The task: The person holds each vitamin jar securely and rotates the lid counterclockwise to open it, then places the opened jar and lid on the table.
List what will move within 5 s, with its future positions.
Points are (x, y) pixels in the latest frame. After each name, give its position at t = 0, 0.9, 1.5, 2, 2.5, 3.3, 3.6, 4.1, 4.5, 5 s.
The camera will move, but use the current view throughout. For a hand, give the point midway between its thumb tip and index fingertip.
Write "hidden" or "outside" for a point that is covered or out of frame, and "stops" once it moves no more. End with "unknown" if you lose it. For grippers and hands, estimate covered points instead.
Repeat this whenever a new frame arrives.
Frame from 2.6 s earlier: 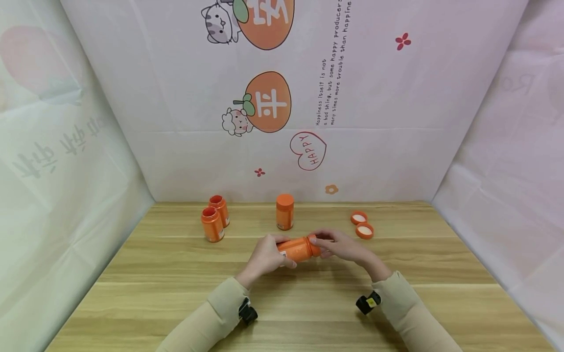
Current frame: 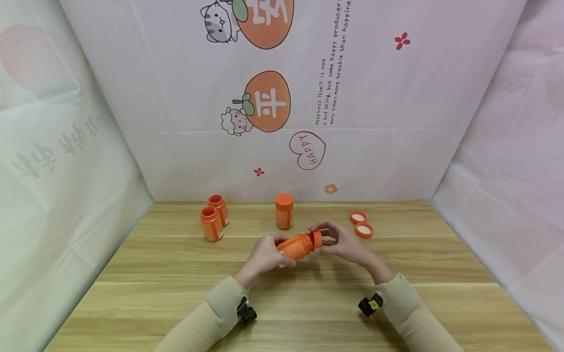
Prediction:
orange vitamin jar: (294, 248) (290, 245) (280, 243) (272, 240) (264, 239) (249, 239) (243, 238) (235, 238) (229, 238) (222, 238)
orange jar lid: (317, 241) (316, 236) (317, 237) (321, 237) (325, 240) (331, 243) (334, 244) (341, 244) (346, 245) (354, 244)
left hand: (300, 252) (296, 248) (287, 246) (279, 244) (272, 243) (257, 241) (252, 241) (242, 239) (236, 238) (228, 239)
right hand: (319, 241) (319, 236) (321, 236) (324, 235) (328, 238) (335, 242) (338, 244) (345, 244) (350, 244) (357, 244)

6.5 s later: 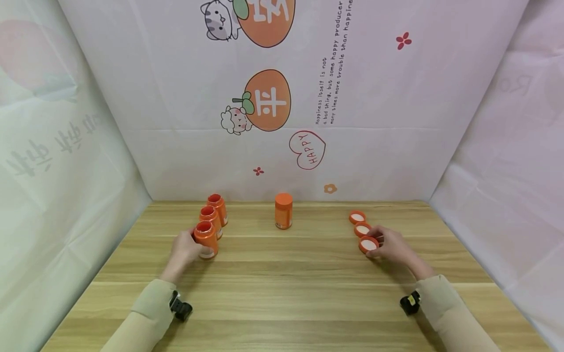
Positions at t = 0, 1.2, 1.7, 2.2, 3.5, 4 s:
left hand: (213, 241) (211, 242) (210, 241) (211, 241) (208, 248) (206, 252)
right hand: (372, 244) (375, 245) (376, 245) (375, 245) (382, 248) (385, 251)

